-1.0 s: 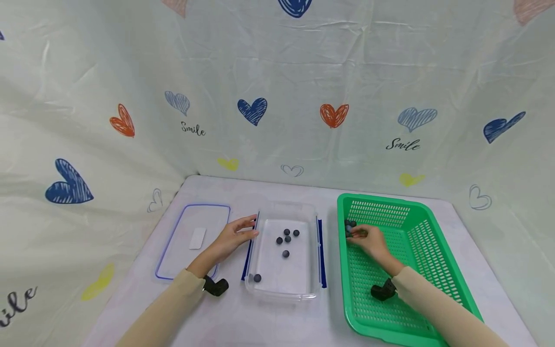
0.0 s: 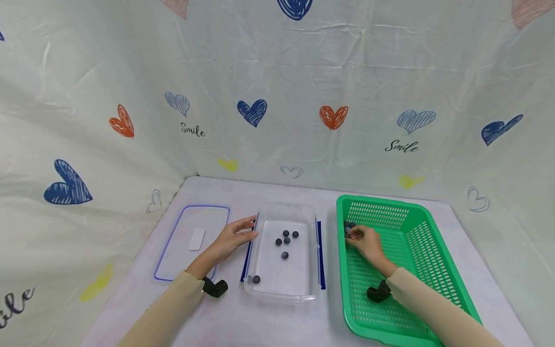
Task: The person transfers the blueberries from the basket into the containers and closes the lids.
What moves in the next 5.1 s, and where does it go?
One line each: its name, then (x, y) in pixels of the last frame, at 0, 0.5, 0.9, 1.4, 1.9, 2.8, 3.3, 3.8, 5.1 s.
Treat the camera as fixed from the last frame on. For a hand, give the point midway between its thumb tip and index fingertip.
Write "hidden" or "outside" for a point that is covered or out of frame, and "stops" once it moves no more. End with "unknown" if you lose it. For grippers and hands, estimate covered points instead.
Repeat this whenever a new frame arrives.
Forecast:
dark blueberry: (348, 235) (348, 235) (349, 230) (354, 226) (353, 222) (330, 227) (315, 230) (307, 294) (307, 294)
right hand: (347, 240) (347, 239) (350, 235) (354, 228) (352, 226) (329, 233) (314, 235) (307, 240) (344, 219)

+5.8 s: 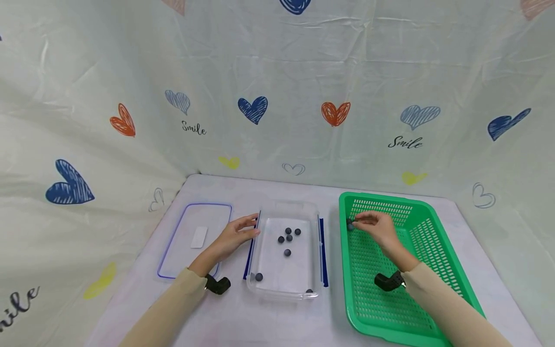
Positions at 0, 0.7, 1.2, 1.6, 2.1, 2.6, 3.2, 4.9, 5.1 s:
pale blueberry: (350, 227) (350, 227) (350, 227) (350, 227) (350, 227) (350, 226) (350, 224) (357, 213) (354, 212)

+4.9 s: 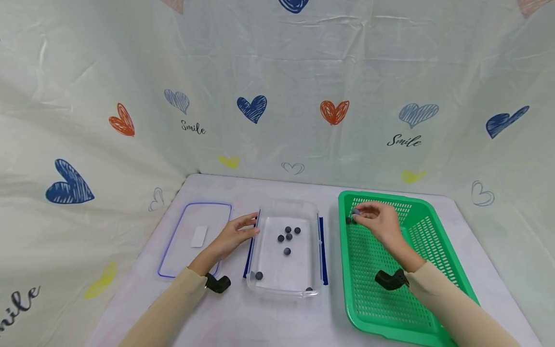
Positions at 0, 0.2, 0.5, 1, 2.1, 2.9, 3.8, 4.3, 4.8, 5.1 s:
pale blueberry: (356, 211) (353, 211) (347, 209) (331, 212) (286, 242) stops
right hand: (353, 214) (351, 213) (345, 212) (329, 216) (312, 224) (337, 213) (357, 213) (359, 217) (357, 219) (356, 221)

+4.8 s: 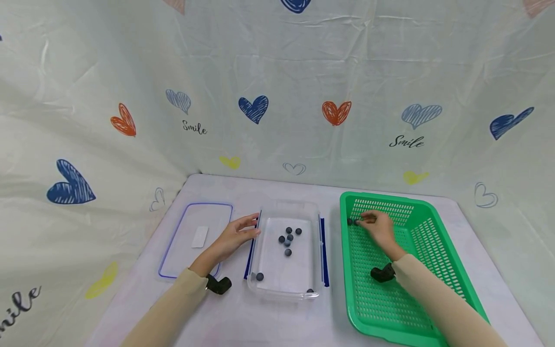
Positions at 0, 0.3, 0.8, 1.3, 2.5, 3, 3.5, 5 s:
dark blueberry: (357, 222) (356, 222) (356, 221) (356, 222) (364, 219) (363, 215) (356, 211) (317, 221)
right hand: (359, 221) (357, 222) (356, 222) (357, 222) (364, 220) (363, 215) (356, 213) (317, 224)

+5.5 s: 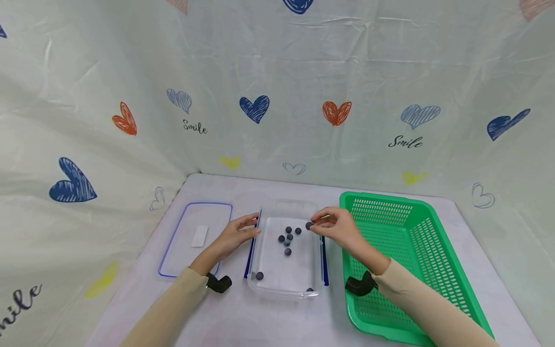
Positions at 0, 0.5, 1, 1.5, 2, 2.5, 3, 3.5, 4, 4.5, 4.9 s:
dark blueberry: (309, 226) (294, 247) stops
right hand: (309, 226) (312, 223) (328, 213) (346, 209) (354, 210) (355, 214) (354, 219) (351, 220) stops

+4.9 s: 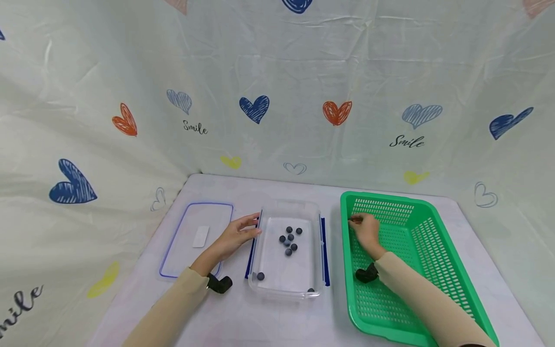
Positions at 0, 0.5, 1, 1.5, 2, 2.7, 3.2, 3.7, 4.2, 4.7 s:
dark blueberry: (350, 221) (350, 221) (350, 221) (351, 219) (354, 215) (359, 210) (353, 207) (331, 213) (317, 226) (307, 250)
right hand: (349, 221) (349, 221) (348, 221) (351, 220) (356, 216) (360, 211) (353, 208) (332, 215) (316, 226) (315, 228)

